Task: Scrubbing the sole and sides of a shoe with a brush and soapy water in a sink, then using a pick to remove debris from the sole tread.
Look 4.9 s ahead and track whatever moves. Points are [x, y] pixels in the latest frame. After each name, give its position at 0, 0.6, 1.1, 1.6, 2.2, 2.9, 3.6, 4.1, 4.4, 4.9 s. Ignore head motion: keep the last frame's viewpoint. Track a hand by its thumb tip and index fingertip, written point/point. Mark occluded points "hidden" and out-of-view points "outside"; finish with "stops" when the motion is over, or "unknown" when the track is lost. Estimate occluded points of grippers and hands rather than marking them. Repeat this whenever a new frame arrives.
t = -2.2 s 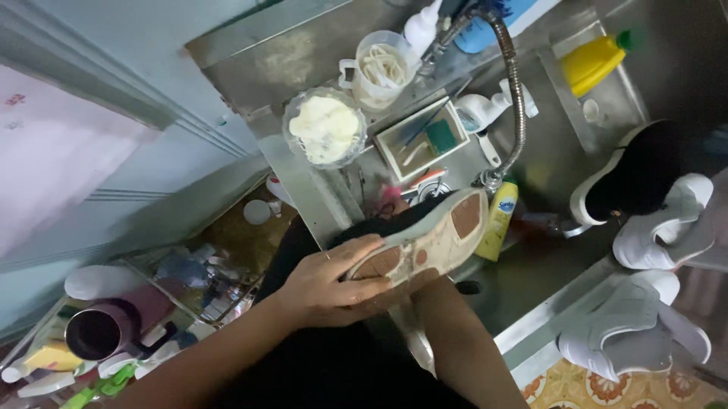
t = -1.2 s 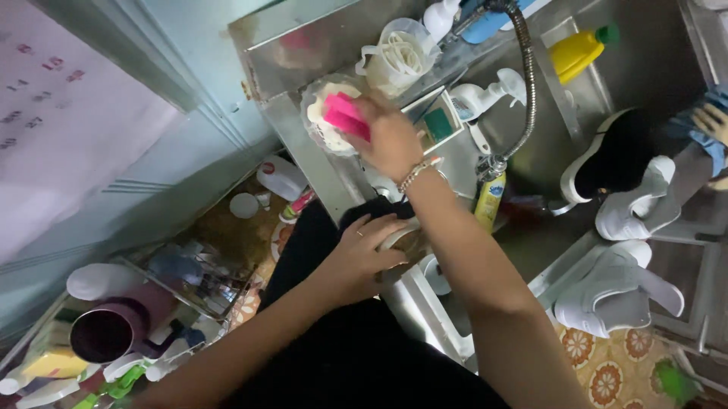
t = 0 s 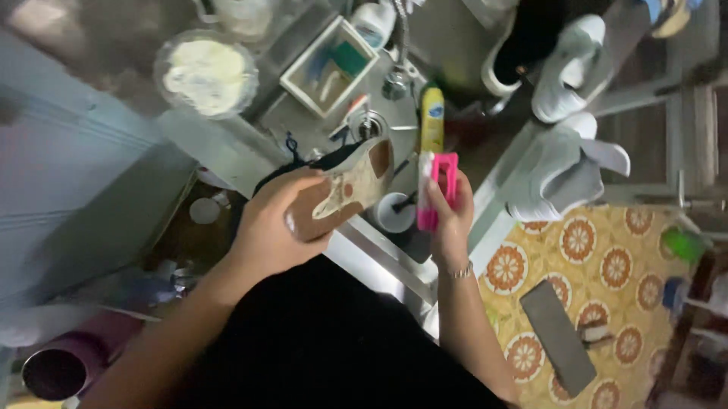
black sneaker with white and brown sole: [339, 187] [426, 221] [433, 221] [424, 226] [426, 227] [424, 223] [426, 222] [425, 222] [427, 221] [431, 220]
pink scrub brush: [438, 190] [446, 237] [432, 242] [443, 233] [477, 198] [448, 207] [491, 188] [449, 204] [457, 213] [488, 221]
left hand: [333, 226]/[322, 178] [404, 270]/[398, 219] [405, 271]/[393, 222] [401, 270]/[392, 222] [397, 269]/[390, 220] [395, 266]/[386, 218] [398, 268]/[385, 219] [397, 266]/[387, 217] stops
right hand: [433, 182]/[439, 168] [429, 247]/[449, 228] [432, 242]/[449, 223] [435, 236]/[451, 227] [458, 205]/[471, 195] [461, 205]/[477, 193] [473, 191]/[486, 185] [457, 202]/[471, 194] [460, 216]/[472, 205] [463, 226]/[472, 229]

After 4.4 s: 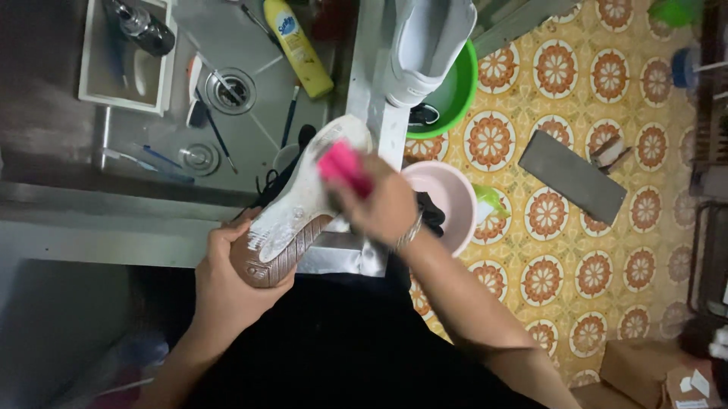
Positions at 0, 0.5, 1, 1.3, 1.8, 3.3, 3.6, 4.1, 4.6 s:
black sneaker with white and brown sole: [300, 202] [308, 196] [296, 192] [298, 197] [303, 195] [310, 184] [310, 183] stops
pink scrub brush: [345, 168] [388, 155] [324, 220] [327, 226] [373, 178] [363, 175] [356, 187] [309, 247] [335, 208]
left hand: [295, 262]/[245, 223] [293, 262]/[243, 221] [285, 263]/[238, 222] [288, 267]/[252, 213] [290, 263]/[254, 208] [303, 256]/[260, 200] stops
right hand: [342, 172]/[356, 150] [359, 178]/[376, 173] [327, 216]/[341, 197] [336, 219]/[347, 195] [346, 202]/[361, 185] [332, 201]/[352, 191] [328, 212]/[344, 202] [311, 240]/[325, 214] [321, 228]/[332, 206]

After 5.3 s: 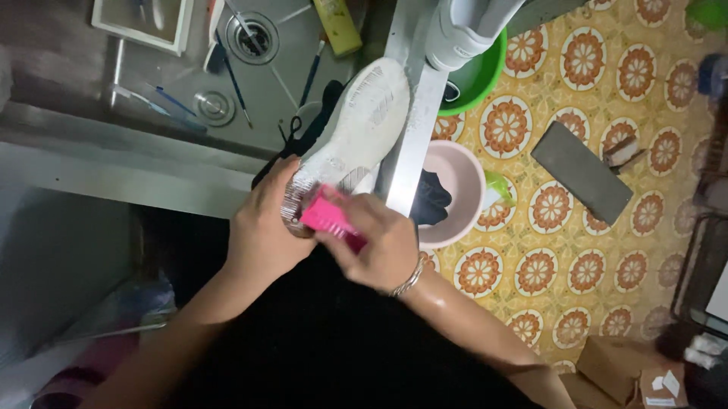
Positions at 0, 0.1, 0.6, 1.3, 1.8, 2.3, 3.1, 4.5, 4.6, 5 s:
black sneaker with white and brown sole: [346, 143] [345, 145] [347, 143] [343, 136] [339, 149] [342, 144] [340, 149] [324, 155] stops
pink scrub brush: [331, 217] [377, 173] [331, 214] [349, 167] [319, 209] [318, 236] [380, 175] [370, 194] [386, 182] [414, 153]
left hand: [323, 224]/[294, 159] [323, 223]/[295, 159] [324, 225]/[295, 159] [325, 223]/[291, 160] [324, 229]/[294, 163] [321, 228]/[291, 160] [312, 227]/[288, 158] [294, 223]/[277, 157] stops
right hand: [338, 214]/[350, 186] [348, 200]/[360, 177] [333, 213]/[340, 179] [324, 206]/[331, 173] [316, 221]/[314, 181] [327, 231]/[332, 196] [363, 191]/[379, 173] [371, 193]/[388, 176] [377, 188]/[396, 174] [386, 173]/[403, 160]

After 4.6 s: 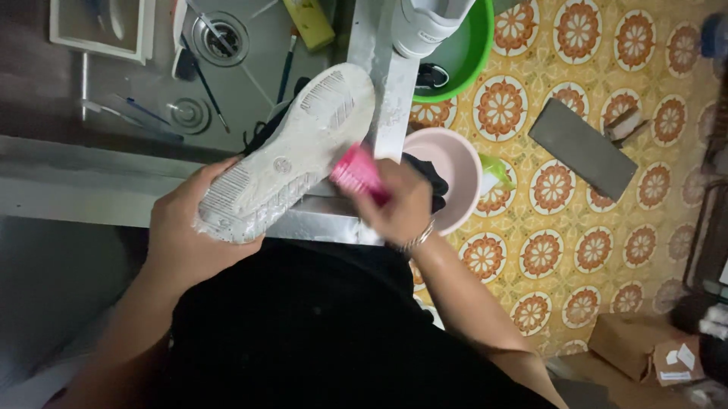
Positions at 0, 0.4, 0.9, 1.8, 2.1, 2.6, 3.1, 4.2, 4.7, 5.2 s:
black sneaker with white and brown sole: [290, 153] [292, 152] [269, 169] [245, 187] [252, 188] [251, 188] [252, 191] [259, 189] stops
pink scrub brush: [359, 175] [386, 143] [350, 179] [363, 190] [360, 198] [379, 154] [364, 192] [320, 186] [320, 135] [314, 139]
left hand: [263, 225]/[238, 158] [262, 229]/[239, 158] [229, 240]/[217, 163] [192, 248]/[201, 167] [191, 249]/[202, 170] [187, 251]/[200, 170] [192, 250]/[207, 170] [202, 252]/[208, 168] [220, 245]/[209, 171] [220, 244]/[205, 174]
right hand: [351, 182]/[370, 166] [358, 166]/[375, 151] [346, 176]/[367, 166] [358, 187]/[381, 171] [358, 194]/[380, 183] [360, 169]/[383, 167] [360, 190]/[381, 187] [318, 183]/[341, 162] [296, 163]/[317, 136] [299, 156]/[314, 128]

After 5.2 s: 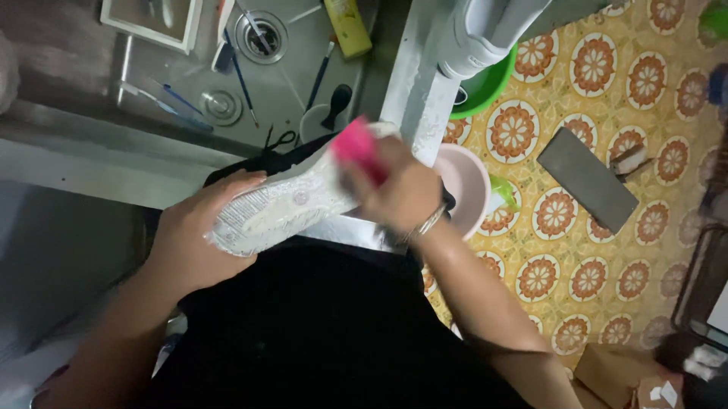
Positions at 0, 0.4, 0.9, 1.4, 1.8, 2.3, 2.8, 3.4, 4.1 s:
black sneaker with white and brown sole: [303, 190] [301, 187] [303, 186] [297, 177] [314, 128] [193, 146] [174, 167] [210, 153] [233, 156]
pink scrub brush: [359, 149] [377, 125] [350, 171] [434, 142] [418, 117] [304, 55] [328, 80] [353, 105] [286, 89]
left hand: [262, 242]/[258, 174] [265, 240]/[258, 173] [269, 240]/[258, 171] [268, 236]/[250, 169] [287, 227]/[238, 164] [157, 159]/[67, 73] [134, 115]/[81, 47] [185, 69]/[210, 42] [165, 34]/[253, 56]
right hand: [344, 164]/[361, 139] [347, 161]/[365, 134] [349, 173]/[366, 152] [411, 144]/[428, 135] [391, 109]/[395, 79] [278, 154]/[271, 16] [317, 142]/[324, 136] [328, 132]/[361, 55] [245, 111]/[287, 38]

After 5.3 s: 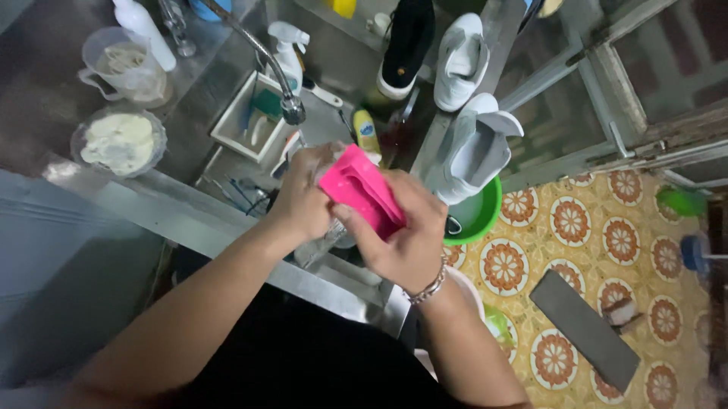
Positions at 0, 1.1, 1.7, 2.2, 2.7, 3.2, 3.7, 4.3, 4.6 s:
black sneaker with white and brown sole: [328, 233] [346, 222] [305, 221] [292, 226] [276, 230] stops
pink scrub brush: [362, 193] [427, 200] [333, 254] [335, 241] [313, 259] [313, 237] [302, 268] [294, 288] [286, 293]
left hand: [352, 163]/[359, 167] [369, 236]/[358, 191] [339, 262]/[340, 231] [314, 272]/[307, 226] [298, 288]/[287, 239] [285, 287]/[269, 244] [284, 293]/[272, 244] [273, 303]/[269, 244] [277, 301]/[265, 246]
right hand: [351, 202]/[381, 170] [412, 215]/[429, 172] [335, 244]/[347, 228] [326, 242]/[334, 225] [306, 250]/[313, 230] [302, 243]/[312, 226] [299, 258]/[297, 240] [296, 277]/[294, 254] [289, 281]/[291, 259]

